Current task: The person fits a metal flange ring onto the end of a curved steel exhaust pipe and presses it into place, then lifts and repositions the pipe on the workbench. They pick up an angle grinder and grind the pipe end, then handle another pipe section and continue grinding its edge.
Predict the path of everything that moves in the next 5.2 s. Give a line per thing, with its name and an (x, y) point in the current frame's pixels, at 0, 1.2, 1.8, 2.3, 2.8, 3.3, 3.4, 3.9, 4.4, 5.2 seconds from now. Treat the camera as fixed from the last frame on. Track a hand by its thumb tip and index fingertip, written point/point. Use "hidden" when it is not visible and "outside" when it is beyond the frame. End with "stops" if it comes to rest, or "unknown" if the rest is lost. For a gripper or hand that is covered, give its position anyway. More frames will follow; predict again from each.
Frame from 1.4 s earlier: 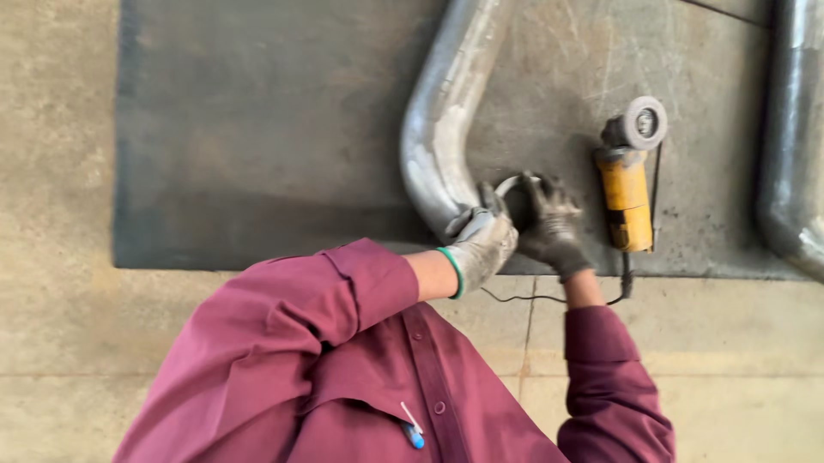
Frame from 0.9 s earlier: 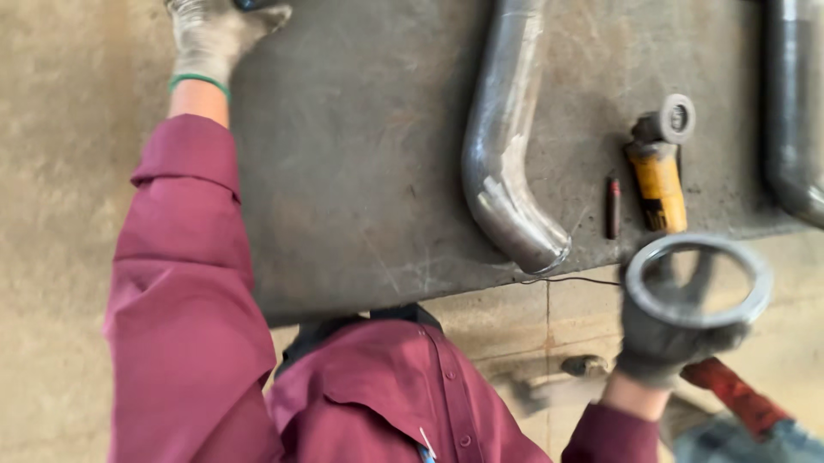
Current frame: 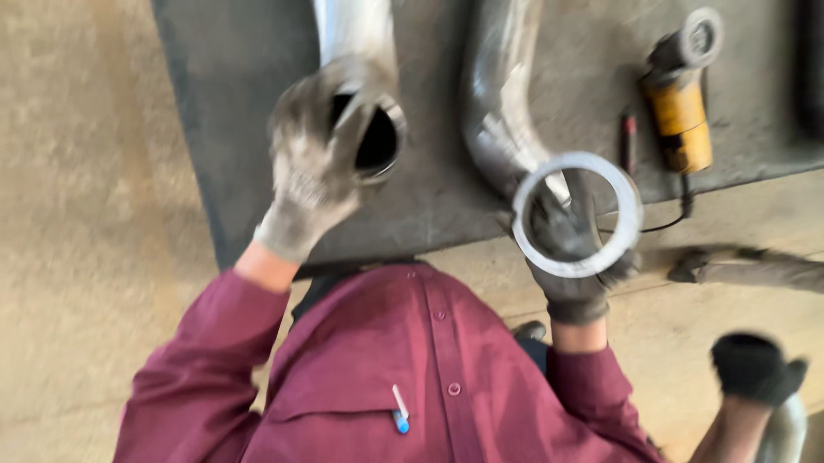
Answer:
metal flange ring: (577, 215) (396, 141) (385, 149) (396, 147) (397, 148) (413, 156) (393, 156) (381, 155) (391, 152) (391, 149)
shiny S-curved steel pipe: (357, 39) (343, 55) hidden hidden (376, 74) (376, 73) (372, 66) (361, 69) (360, 73) (377, 69)
left hand: (378, 165)/(367, 99) (386, 152)/(391, 77) (379, 177)/(375, 87) (388, 176)/(383, 89) (344, 130)/(357, 97) (328, 85)/(337, 49) (295, 83)/(276, 45) (363, 164)/(363, 96) (360, 175)/(351, 115) (363, 139)/(345, 98)
right hand: (629, 266)/(573, 164) (374, 181)/(413, 111) (369, 202)/(385, 120) (336, 209)/(364, 119) (288, 189)/(279, 116) (280, 188)/(254, 133) (264, 201)/(238, 151) (418, 146)/(430, 115) (431, 137)/(435, 114) (430, 132)/(439, 100)

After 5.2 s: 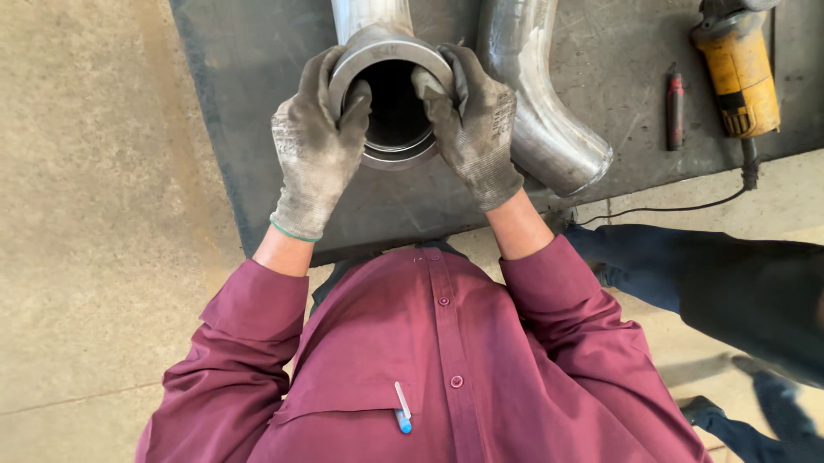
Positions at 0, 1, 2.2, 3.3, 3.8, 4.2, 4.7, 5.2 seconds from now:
metal flange ring: (393, 103) (389, 103) (382, 99) (398, 99) (397, 138) (570, 161) (610, 78) (610, 78)
shiny S-curved steel pipe: (373, 13) (369, 11) (374, 16) outside outside outside outside (218, 126)
left hand: (362, 92)/(341, 46) (348, 105)/(341, 12) (357, 82)/(360, 32) (377, 83)/(369, 33) (394, 107)/(361, 43) (296, 72)/(292, 49) (250, 221)/(257, 180) (207, 366)/(221, 346)
right hand: (434, 83)/(443, 46) (427, 6)/outside (429, 77)/(430, 37) (429, 86)/(441, 74) (438, 132)/(445, 99) (609, 151)/(616, 135) (658, 80)/(681, 69) outside

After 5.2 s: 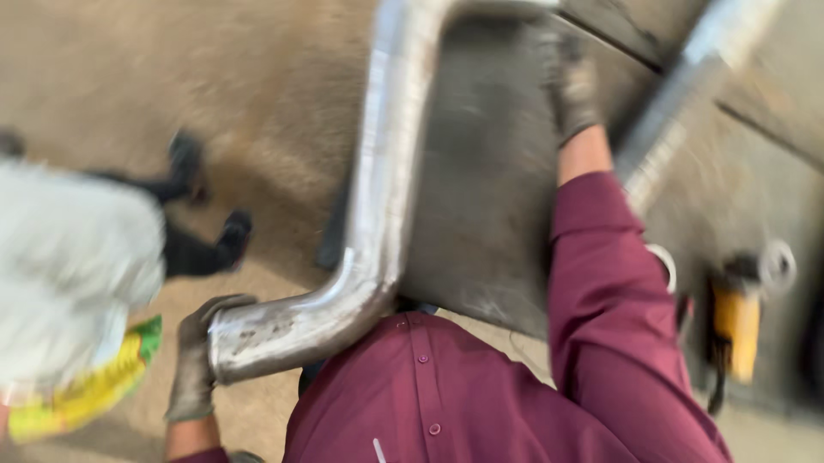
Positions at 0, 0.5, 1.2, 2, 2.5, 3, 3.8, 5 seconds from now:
metal flange ring: (659, 270) (659, 270) (659, 270) (659, 270) (659, 270) (639, 275) (599, 367) (553, 353)
shiny S-curved steel pipe: (390, 148) (393, 138) (335, 180) (508, 169) (562, 197) (540, 229) (529, 238) (522, 228)
left hand: (226, 311)/(247, 300) (169, 343)/(209, 299) (82, 269)/(113, 180) (542, 36)/outside (572, 354)/(610, 334) (568, 351)/(588, 331) (570, 372)/(577, 322) (547, 341)/(556, 303)
right hand: (553, 23)/(548, 20) outside (576, 175)/(589, 177) (500, 350)/(513, 353) (577, 376)/(610, 366) (654, 281)/(679, 291) (647, 376)/(639, 342) (592, 351)/(594, 318)

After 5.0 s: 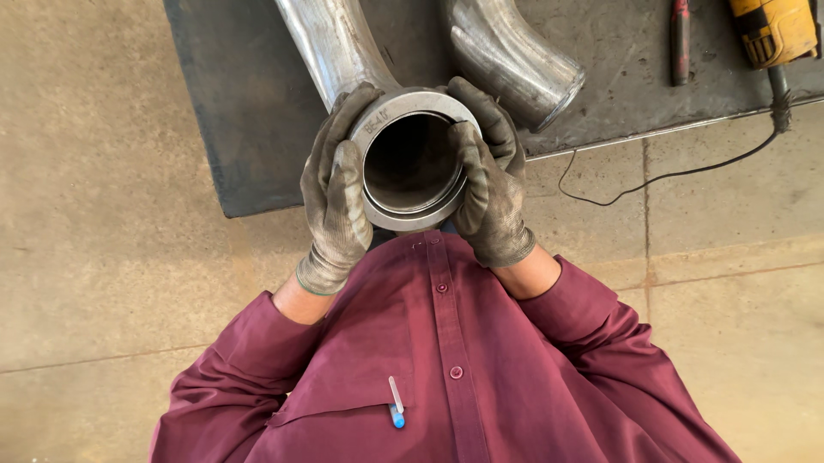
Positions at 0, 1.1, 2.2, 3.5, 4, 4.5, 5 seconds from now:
metal flange ring: (412, 161) (617, 97) (653, 23) stops
shiny S-curved steel pipe: (332, 39) outside outside outside stops
long bent dull steel pipe: (502, 51) (502, 51) (502, 51) (502, 51) outside outside outside
left hand: (345, 145)/(365, 94) (444, 184)/(439, 128) (458, 156)/(455, 121) outside (404, 186)/(400, 140) (314, 204)/(309, 165) (251, 159)/(262, 106)
right hand: (468, 130)/(459, 88) (647, 83)/(679, 52) (517, 160)/(517, 128) (602, 129)/(612, 118) (571, 86)/(567, 81) (259, 211)/(243, 173) (226, 186)/(191, 152)

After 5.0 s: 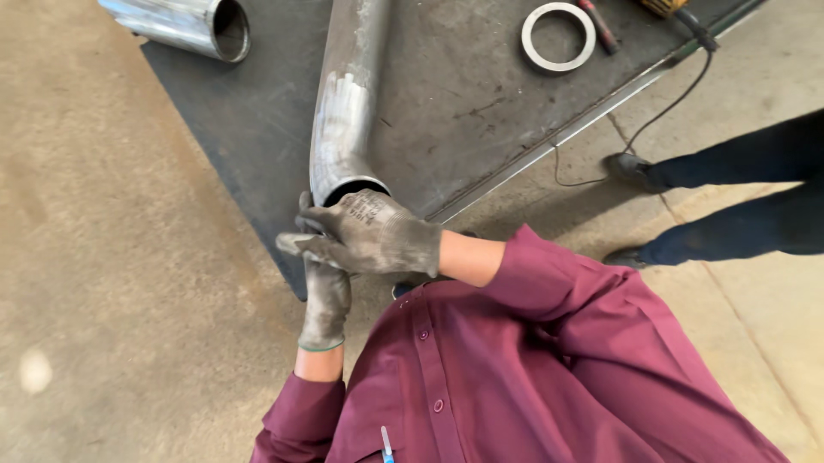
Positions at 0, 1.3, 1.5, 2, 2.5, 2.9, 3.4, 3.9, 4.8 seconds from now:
long bent dull steel pipe: (352, 71) (373, 60) (374, 73) (368, 106) (390, 88) (407, 70) (372, 69) (380, 60) (414, 108)
left hand: (318, 237)/(308, 202) (320, 335)/(293, 314) (330, 333)/(309, 314) (384, 339)/(299, 321) (375, 317)/(305, 305) (324, 290)/(248, 285) (307, 280)/(237, 278) (347, 273)/(284, 262) (376, 266)/(342, 234)
right hand: (316, 254)/(284, 240) (318, 220)/(284, 194) (298, 285)/(262, 266) (348, 105)/(341, 96) (457, 69)/(441, 96) (416, 91)/(407, 50) (411, 29)/(413, 39) (347, 122)/(324, 103) (413, 128)/(391, 110)

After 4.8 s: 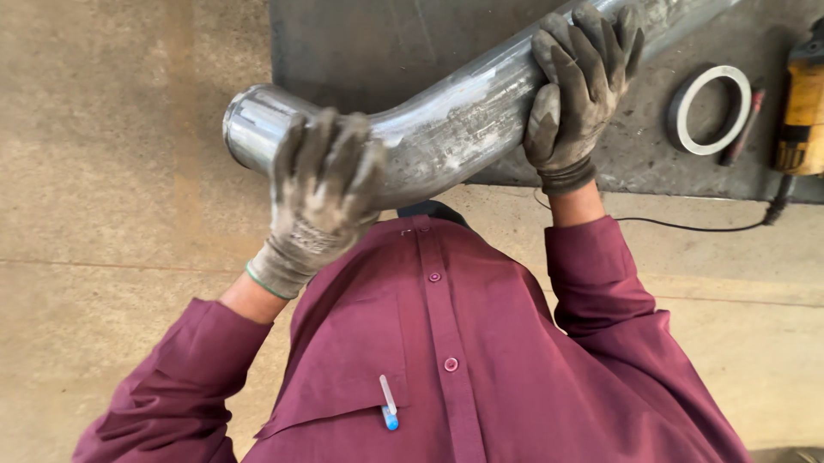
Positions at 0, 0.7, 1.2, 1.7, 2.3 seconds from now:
long bent dull steel pipe: (566, 64) (538, 75) outside outside outside
left hand: (380, 190)/(378, 137) (397, 199)/(371, 140) (369, 139)/(299, 93) (412, 95)/(318, 76) outside

